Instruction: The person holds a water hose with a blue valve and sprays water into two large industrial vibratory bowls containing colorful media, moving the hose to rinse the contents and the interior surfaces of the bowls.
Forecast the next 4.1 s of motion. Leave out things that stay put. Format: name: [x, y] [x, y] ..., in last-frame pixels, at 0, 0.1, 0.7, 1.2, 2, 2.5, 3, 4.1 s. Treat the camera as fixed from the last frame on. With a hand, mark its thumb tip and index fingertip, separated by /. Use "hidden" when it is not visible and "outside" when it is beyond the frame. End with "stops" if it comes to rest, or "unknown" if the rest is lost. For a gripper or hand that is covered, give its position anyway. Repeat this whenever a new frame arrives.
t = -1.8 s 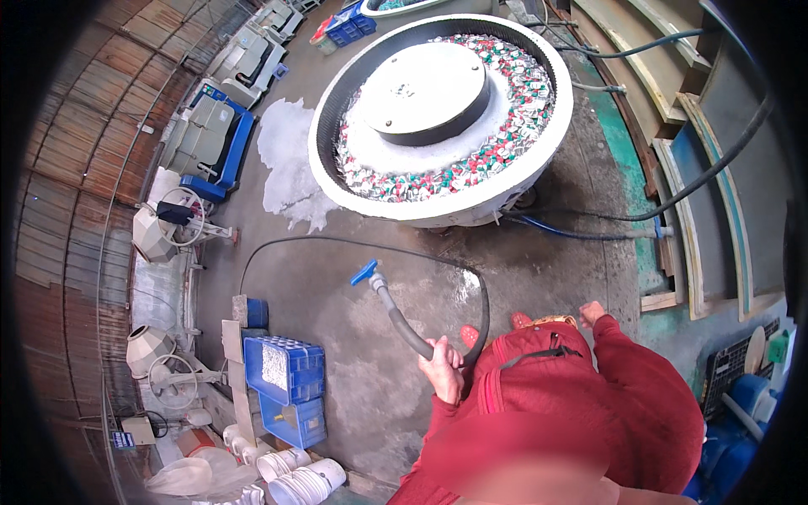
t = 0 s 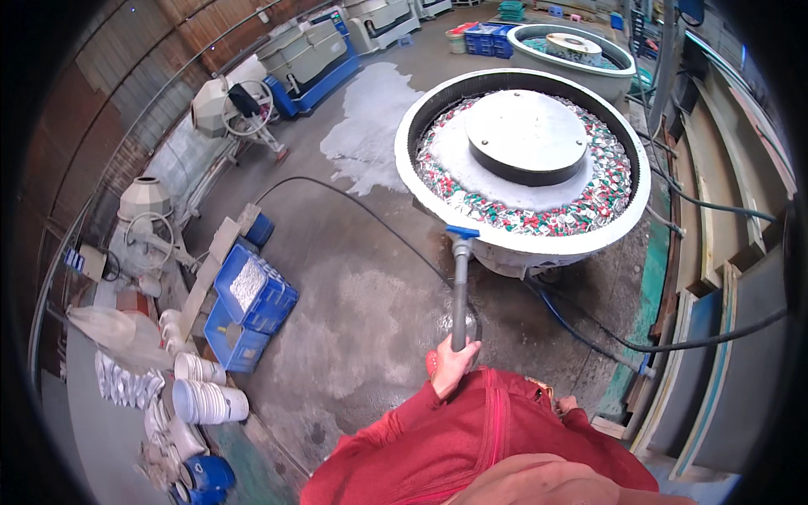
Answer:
grey water hose with blue valve: [460, 303] [430, 301] [425, 306] [432, 306] [440, 305] [438, 305] [441, 307] [478, 287]
left hand: [474, 344]/[464, 346] [455, 340]/[445, 344] [453, 340]/[443, 344] [458, 340]/[447, 344] [463, 343]/[452, 346] [463, 340]/[453, 341] [468, 345]/[455, 348] [466, 341]/[461, 330]
right hand: [558, 399]/[554, 401] [551, 380]/[549, 383] [549, 371]/[548, 371] [549, 389]/[547, 391] [554, 384]/[551, 382] [550, 378]/[548, 375] [552, 386]/[549, 383] [502, 215]/[505, 206]

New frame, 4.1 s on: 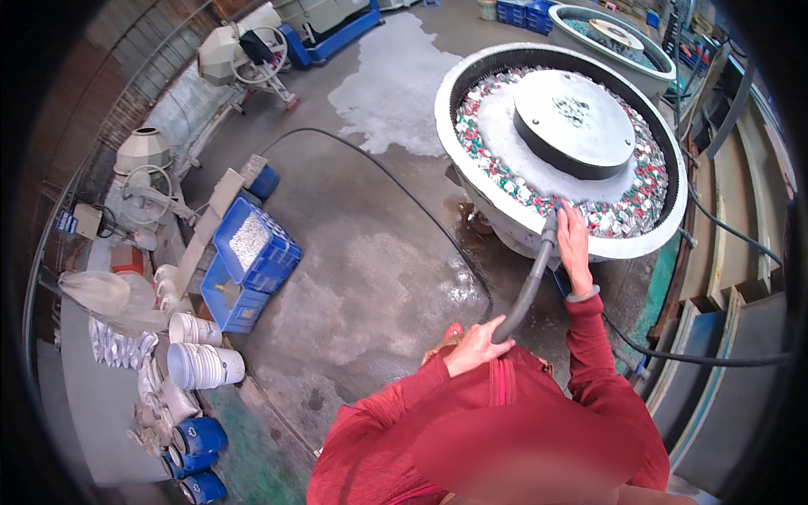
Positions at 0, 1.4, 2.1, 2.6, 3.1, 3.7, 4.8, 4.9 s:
grey water hose with blue valve: [532, 285] [547, 280] [522, 264] [570, 293] [551, 280] [573, 297] [497, 218] [486, 213]
left hand: [514, 342]/[509, 329] [524, 334]/[520, 326] [523, 326]/[516, 321] [544, 353]/[543, 343] [545, 348]/[540, 337] [559, 364]/[555, 354] [488, 268]/[484, 257] [472, 262]/[469, 251]
right hand: [563, 211]/[563, 201] [594, 214]/[585, 233] [536, 175]/[536, 195] [611, 221]/[603, 238] [577, 183]/[573, 204] [609, 205]/[602, 224] [492, 151]/[483, 143] [486, 149]/[476, 142]

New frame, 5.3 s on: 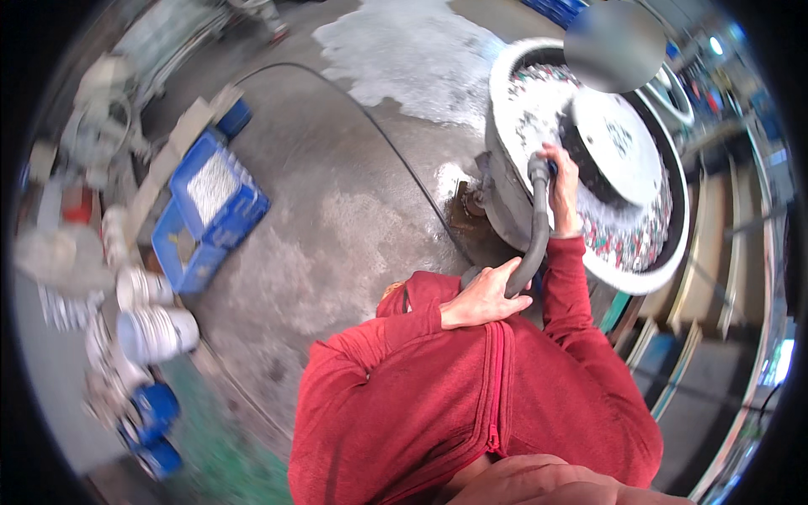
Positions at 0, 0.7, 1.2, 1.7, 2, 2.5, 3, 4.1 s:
grey water hose with blue valve: [540, 231] [534, 234] [543, 229] [553, 245] [592, 296] [608, 315] [623, 329] [595, 280]
left hand: [531, 301]/[527, 283] [509, 297]/[508, 280] [505, 292]/[503, 279] [525, 292]/[521, 282] [565, 336]/[568, 319] [600, 362]/[601, 353] [611, 376]/[611, 369] [599, 335]/[592, 333]
right hand: [555, 155]/[542, 155] [558, 169]/[546, 175] [566, 165]/[559, 169] [583, 191]/[572, 197] [622, 239]/[616, 236] [627, 250]/[619, 250] [646, 271]/[637, 274] [605, 202]/[592, 197]

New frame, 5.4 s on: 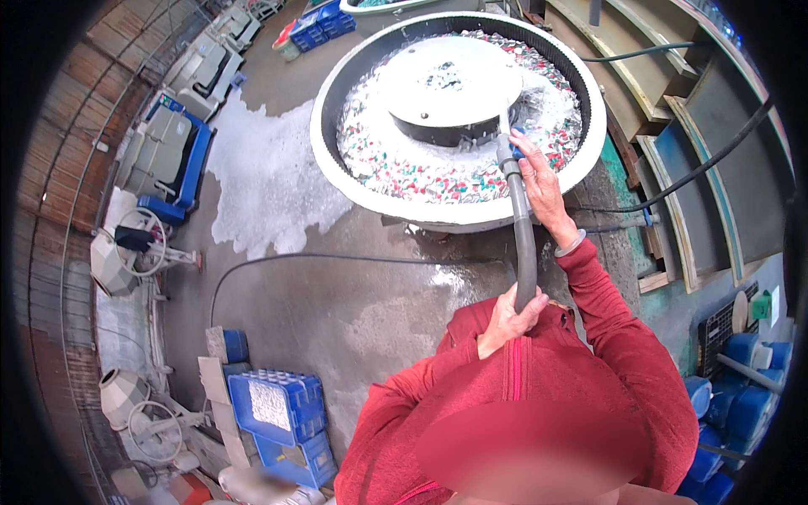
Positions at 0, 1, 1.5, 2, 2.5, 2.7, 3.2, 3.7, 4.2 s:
grey water hose with blue valve: [524, 236] [597, 225] [609, 226] [557, 255] [442, 335] [414, 360] [402, 363] [430, 352] [478, 315]
left hand: [543, 295]/[538, 298] [627, 282]/[614, 281] [642, 279]/[628, 273] [596, 309]/[581, 303] [476, 388]/[467, 375] [447, 412]/[439, 399] [432, 412]/[424, 402] [450, 406]/[443, 393] [490, 374]/[481, 367]
right hand: [523, 161]/[515, 141] [580, 158]/[578, 150] [563, 146]/[566, 143] [515, 158]/[494, 152] [402, 229]/[388, 237] [368, 265]/[363, 264] [339, 272]/[343, 262] [395, 243]/[391, 233] [494, 204]/[473, 204]

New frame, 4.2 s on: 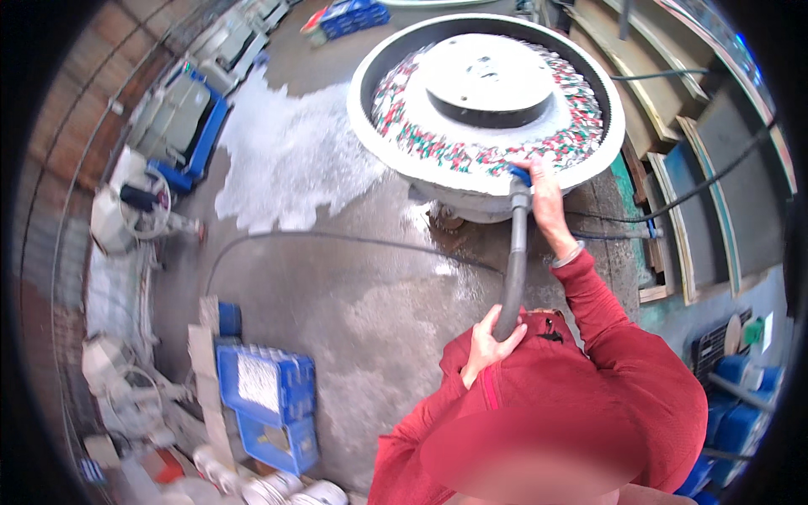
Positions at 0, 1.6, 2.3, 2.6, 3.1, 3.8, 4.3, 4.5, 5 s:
grey water hose with blue valve: [516, 265] [571, 212] [593, 232] [588, 222] [589, 226] [586, 223] [588, 218] [579, 217] [588, 216]
left hand: [524, 326]/[516, 319] [577, 271]/[570, 269] [602, 292]/[595, 291] [599, 283]/[593, 281] [598, 285]/[592, 284] [602, 282]/[595, 282] [599, 278]/[592, 278] [592, 278]/[585, 278] [599, 278]/[592, 276]
right hand: [536, 163]/[515, 165] [572, 121]/[556, 124] [594, 142]/[575, 146] [584, 131]/[567, 136] [587, 133]/[568, 137] [580, 132]/[561, 138] [586, 129]/[568, 134] [571, 132]/[555, 135] [586, 132]/[570, 132]

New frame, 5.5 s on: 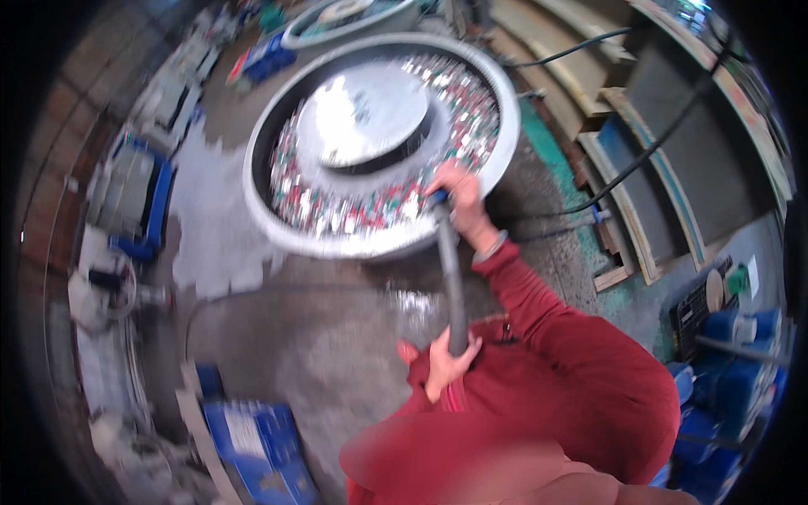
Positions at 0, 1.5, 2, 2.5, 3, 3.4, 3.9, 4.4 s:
grey water hose with blue valve: [452, 280] [413, 299] [360, 303] [329, 321] [393, 327] [422, 293] [406, 282] [389, 268]
left hand: [477, 339]/[469, 335] [473, 347]/[463, 342] [406, 354]/[399, 351] [361, 378]/[356, 372] [399, 394]/[398, 386] [435, 361]/[433, 351] [446, 333]/[443, 329] [432, 315]/[429, 311]
right hand: [439, 187]/[435, 192] [361, 214]/[374, 234] [319, 219]/[333, 236] [303, 232]/[313, 249] [407, 228]/[410, 250] [426, 194]/[432, 217] [375, 187]/[386, 207] [351, 183]/[363, 200]

